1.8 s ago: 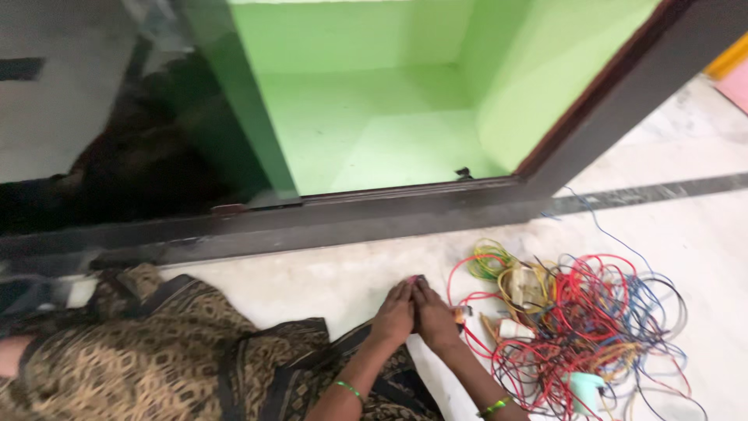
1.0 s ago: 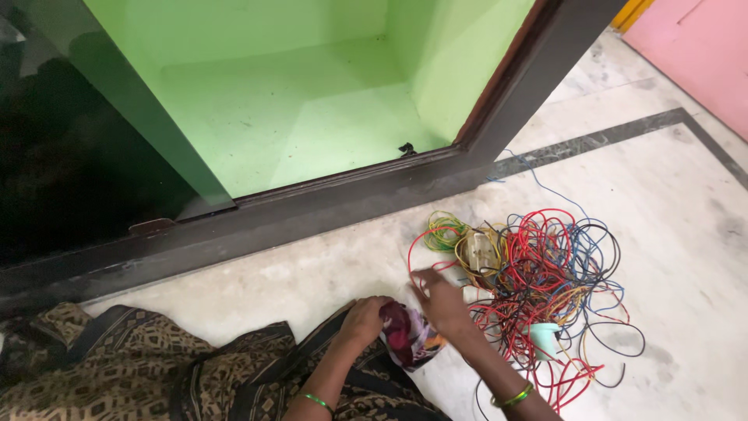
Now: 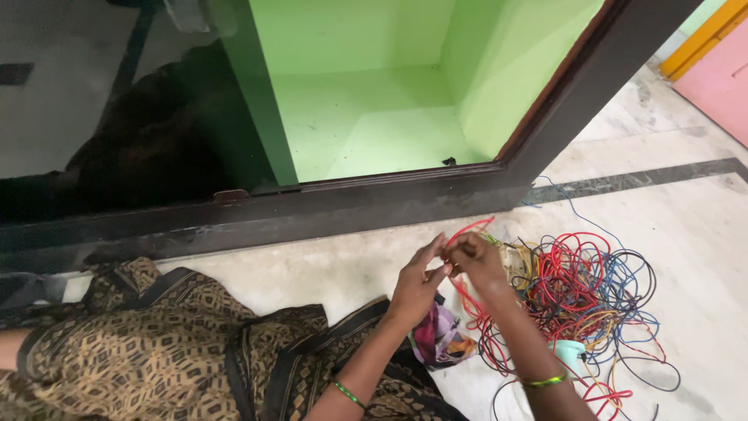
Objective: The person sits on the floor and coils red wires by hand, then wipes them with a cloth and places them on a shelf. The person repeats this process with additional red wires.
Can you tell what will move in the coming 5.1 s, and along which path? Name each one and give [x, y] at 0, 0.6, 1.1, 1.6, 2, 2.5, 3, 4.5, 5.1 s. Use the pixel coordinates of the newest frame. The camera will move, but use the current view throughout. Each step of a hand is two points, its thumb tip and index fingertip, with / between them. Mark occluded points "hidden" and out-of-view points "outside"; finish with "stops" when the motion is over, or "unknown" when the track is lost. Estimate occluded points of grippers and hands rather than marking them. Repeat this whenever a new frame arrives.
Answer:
red wire: [458, 251] [509, 225] [463, 232] [465, 216] [449, 220] [445, 183] [458, 255] [444, 218] [486, 263]
left hand: [447, 269]/[439, 236] [496, 315]/[496, 274] [461, 251]/[469, 243] [474, 237]/[483, 226] [378, 215]/[386, 200] [230, 232]/[237, 219] [441, 239]/[453, 228] [465, 222]/[457, 168] [477, 249]/[496, 254]
right hand: [453, 251]/[451, 250] [550, 148]/[548, 138] outside/[707, 16] [487, 248]/[485, 193] [600, 204]/[583, 198] [711, 203]/[697, 204] [479, 271]/[482, 207] [461, 302]/[448, 282] [539, 243]/[527, 222]

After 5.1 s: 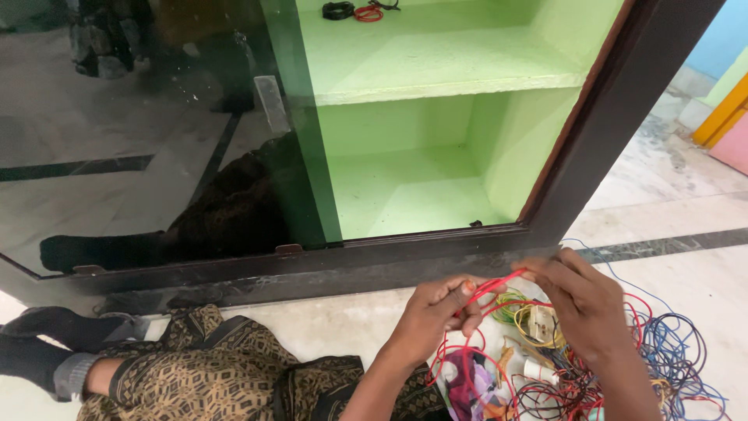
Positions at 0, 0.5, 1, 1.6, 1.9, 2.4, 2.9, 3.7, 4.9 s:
red wire: [489, 292] [466, 266] [422, 248] [480, 293] [475, 293] [457, 244] [429, 234] [467, 284] [423, 246]
left hand: [478, 279]/[499, 286] [437, 265]/[472, 230] [447, 262]/[422, 214] [474, 297]/[478, 324] [470, 296]/[497, 279] [459, 250]/[450, 211] [460, 252]/[437, 203] [464, 280]/[493, 264] [451, 273]/[431, 217]
right hand: [535, 277]/[523, 259] [486, 292]/[472, 270] [470, 325]/[464, 312] [511, 294]/[494, 280] [507, 279]/[492, 258] [485, 288]/[472, 265] [453, 326]/[447, 317] [506, 270]/[491, 245] [457, 331]/[449, 305]

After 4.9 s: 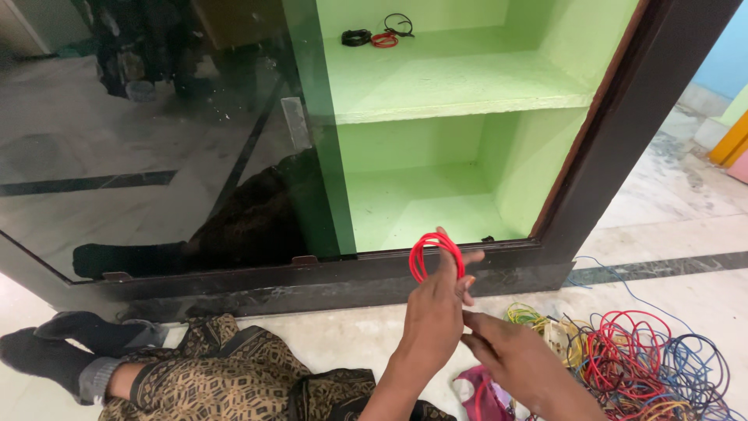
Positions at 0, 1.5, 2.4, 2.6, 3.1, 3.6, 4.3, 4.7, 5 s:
red wire: [436, 257] [463, 254] [446, 266] [453, 279] [470, 322] [452, 300] [417, 275] [432, 303] [460, 320]
left hand: [464, 283]/[444, 229] [467, 254]/[465, 219] [475, 289]/[467, 267] [477, 292]/[466, 302] [476, 300]/[487, 340] [427, 276]/[455, 308] [378, 260]/[418, 262] [429, 282]/[455, 308] [462, 305]/[481, 335]
right hand: [469, 341]/[461, 316] [470, 298]/[452, 294] [487, 325]/[484, 316] [495, 321]/[495, 312] [499, 309]/[496, 300] [480, 351]/[480, 268] [509, 329]/[506, 319] [502, 328]/[507, 325] [482, 312]/[478, 273]

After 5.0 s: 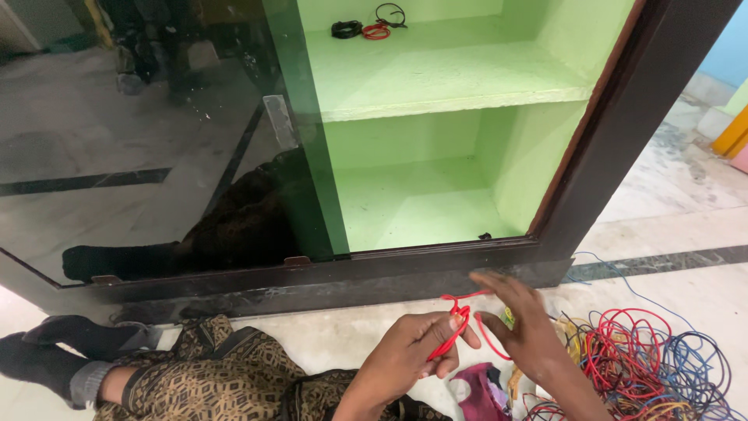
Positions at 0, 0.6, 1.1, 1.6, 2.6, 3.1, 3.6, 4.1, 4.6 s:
red wire: [451, 330] [409, 295] [384, 284] [412, 290] [435, 311] [424, 304] [444, 304] [447, 301] [449, 328]
left hand: [454, 315]/[474, 346] [385, 275]/[425, 277] [389, 279]/[385, 251] [441, 307]/[429, 310] [400, 289]/[437, 311] [383, 290]/[417, 309] [426, 309]/[441, 320] [430, 306]/[438, 316] [458, 331]/[447, 325]
right hand: [477, 318]/[473, 277] [457, 332]/[457, 321] [437, 369]/[429, 350] [487, 321]/[470, 307] [455, 316]/[438, 279] [438, 328]/[420, 301] [475, 306]/[463, 282] [470, 302]/[465, 268] [480, 325]/[466, 298]

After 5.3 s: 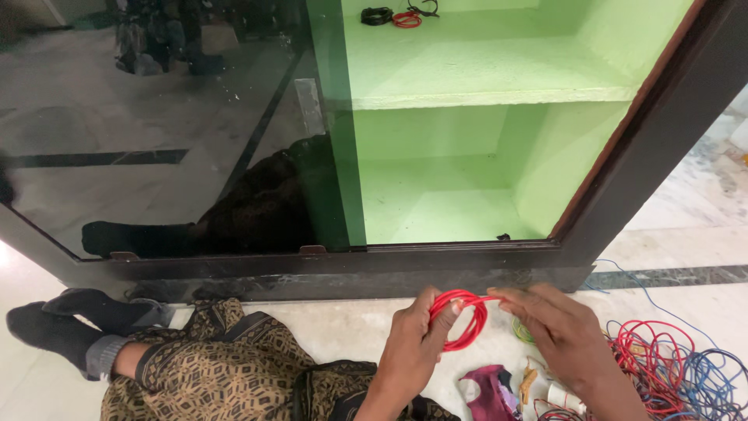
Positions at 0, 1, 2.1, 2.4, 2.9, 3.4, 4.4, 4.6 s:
red wire: [458, 319] [458, 312] [464, 319] [468, 319] [458, 310] [462, 322] [459, 306] [461, 297]
left hand: [457, 304]/[445, 322] [452, 300]/[452, 315] [431, 287]/[432, 315] [433, 288]/[437, 317] [423, 294]/[434, 315] [438, 300]/[445, 304] [436, 299]/[451, 301] [442, 306]/[456, 304]
right hand: [516, 314]/[496, 287] [472, 315]/[468, 283] [473, 331]/[481, 275] [469, 324]/[465, 296] [488, 300]/[476, 272] [472, 316]/[458, 298] [479, 291]/[479, 259] [474, 295]/[476, 255]

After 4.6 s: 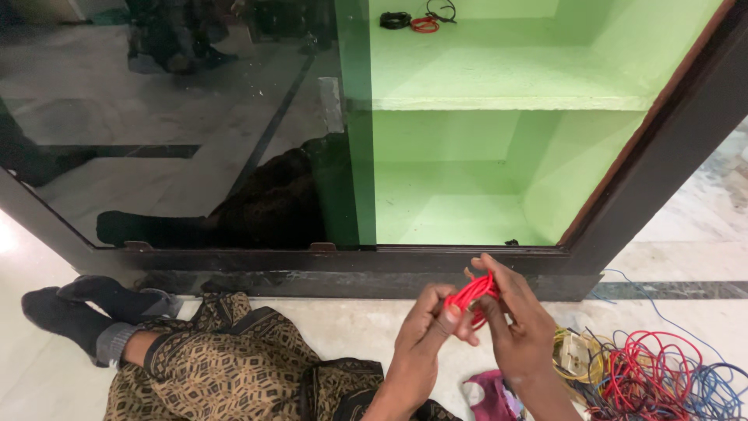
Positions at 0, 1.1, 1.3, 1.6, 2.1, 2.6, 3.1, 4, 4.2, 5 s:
red wire: [472, 299] [482, 333] [479, 329] [456, 306] [441, 299] [457, 300] [460, 293] [446, 287] [454, 288] [438, 292]
purple patterned cloth: [491, 395] [491, 395] [491, 395] [491, 395] outside [457, 301] [443, 325] [461, 351] [470, 353] [446, 365]
left hand: [454, 308]/[467, 306] [483, 319]/[469, 320] [474, 315]/[466, 326] [444, 298]/[449, 307] [427, 292]/[435, 296] [443, 304]/[442, 290] [449, 307]/[450, 297] [431, 301]/[437, 287] [444, 298]/[438, 291] [398, 310]/[425, 318]
right hand: [484, 298]/[487, 260] [496, 318]/[480, 294] [483, 314]/[475, 285] [485, 340]/[487, 311] [477, 405]/[467, 395] [512, 313]/[510, 295] [490, 301]/[483, 271] [469, 304]/[467, 280] [487, 292]/[493, 263] [465, 317]/[459, 292]

